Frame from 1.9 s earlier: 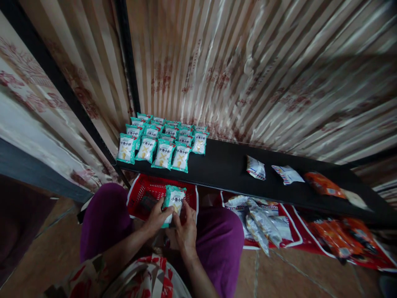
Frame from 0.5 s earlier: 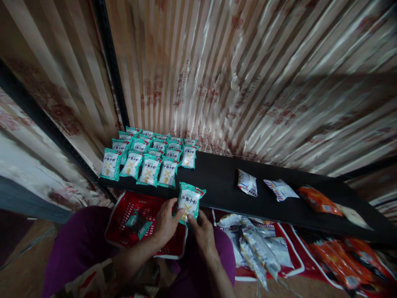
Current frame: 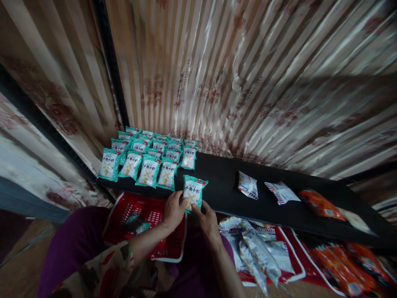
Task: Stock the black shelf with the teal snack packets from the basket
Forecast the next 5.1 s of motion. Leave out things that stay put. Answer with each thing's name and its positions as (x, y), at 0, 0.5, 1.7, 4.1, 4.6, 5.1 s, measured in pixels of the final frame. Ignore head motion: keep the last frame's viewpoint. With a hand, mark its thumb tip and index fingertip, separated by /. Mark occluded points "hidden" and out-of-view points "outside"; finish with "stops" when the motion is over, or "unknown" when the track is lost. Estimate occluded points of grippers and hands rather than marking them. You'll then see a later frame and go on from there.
teal snack packet: (193, 193) (194, 180) (189, 170) (186, 170) stops
left hand: (185, 199)/(185, 193) (187, 192)/(186, 181) (187, 187)/(185, 175) unknown
right hand: (193, 204)/(193, 199) (195, 189)/(193, 186) (190, 178)/(190, 175) (141, 218)/(138, 220) (134, 220)/(141, 211) (140, 223)/(141, 221)

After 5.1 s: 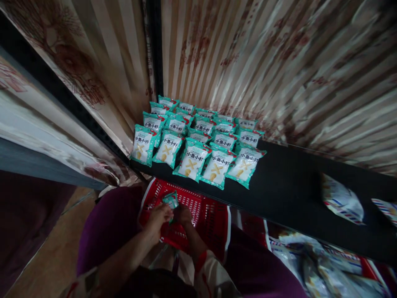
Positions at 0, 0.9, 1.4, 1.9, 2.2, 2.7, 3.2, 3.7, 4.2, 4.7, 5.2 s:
teal snack packet: (171, 203) (174, 211) (175, 219) (183, 234) (186, 251) (188, 264) (190, 269) (196, 269) (200, 256) (197, 252) (191, 261)
left hand: (174, 204)/(172, 213) (175, 208)/(175, 211) (176, 202)/(175, 206) (181, 209)/(181, 212) (182, 217)/(180, 218) (186, 219)/(183, 221) (186, 227)/(183, 224) (181, 229)/(180, 220) (195, 261)/(192, 245) (192, 251)/(188, 238) (195, 255)/(191, 243)
right hand: (174, 210)/(174, 208) (177, 208)/(176, 208) (178, 213)/(176, 213) (189, 231)/(184, 221) (194, 251)/(187, 238) (193, 269)/(189, 247) unknown

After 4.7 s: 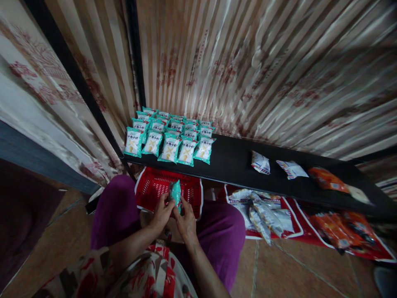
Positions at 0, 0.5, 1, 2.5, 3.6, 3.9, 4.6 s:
teal snack packet: (176, 196) (172, 198) (172, 200) (178, 198) (201, 181) (205, 173) (209, 159)
left hand: (174, 200)/(172, 196) (175, 196)/(173, 195) (176, 197)/(174, 196) (180, 193)/(178, 192) (200, 180)/(196, 175) (202, 177)/(200, 168) (209, 175)/(207, 165)
right hand: (176, 205)/(178, 197) (175, 206)/(176, 197) (181, 204)/(179, 200) (184, 200)/(181, 199) (207, 183)/(203, 182) (210, 176)/(206, 176) (213, 162)/(211, 163)

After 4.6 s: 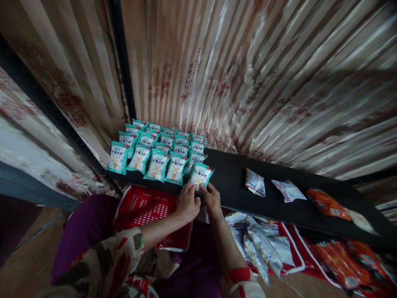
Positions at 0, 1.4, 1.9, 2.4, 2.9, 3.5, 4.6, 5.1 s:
left hand: (196, 199)/(195, 186) (195, 199)/(195, 183) (165, 187)/(174, 179) (125, 162)/(129, 152) (122, 155)/(115, 144) (122, 154)/(117, 144) (126, 154)/(117, 143) (128, 153)/(121, 143)
right hand: (201, 184)/(200, 183) (198, 180)/(203, 173) (186, 173)/(188, 165) (136, 153)/(136, 150) (124, 151)/(124, 144) (124, 151)/(124, 143) (129, 142)/(131, 135) (129, 142)/(129, 136)

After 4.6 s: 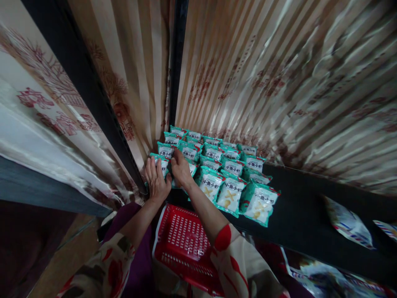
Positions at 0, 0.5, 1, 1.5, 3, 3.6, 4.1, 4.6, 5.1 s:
left hand: (170, 173)/(160, 159) (172, 172)/(165, 159) (172, 173)/(171, 160) (171, 172)/(173, 161) (176, 165)/(177, 156) (174, 164)/(178, 157) (175, 164)/(179, 157) (173, 164)/(178, 157) (177, 167)/(180, 157)
right hand: (174, 158)/(173, 148) (173, 158)/(172, 149) (183, 148)/(180, 139) (180, 141)/(178, 135) (178, 138)/(176, 134) (176, 140)/(175, 136) (183, 134)/(184, 132) (180, 135)/(181, 136) (194, 151)/(193, 143)

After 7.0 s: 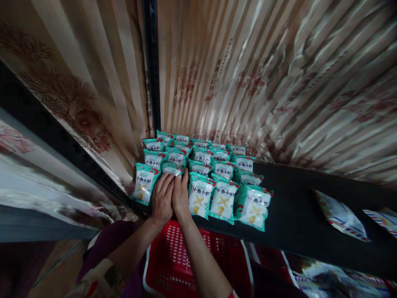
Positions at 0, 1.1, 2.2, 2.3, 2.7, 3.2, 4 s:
right hand: (181, 176)/(186, 169) (179, 169)/(185, 163) (181, 156)/(187, 152) (181, 155)/(186, 152) (180, 150)/(190, 147) (178, 148)/(193, 147) (179, 143)/(192, 143)

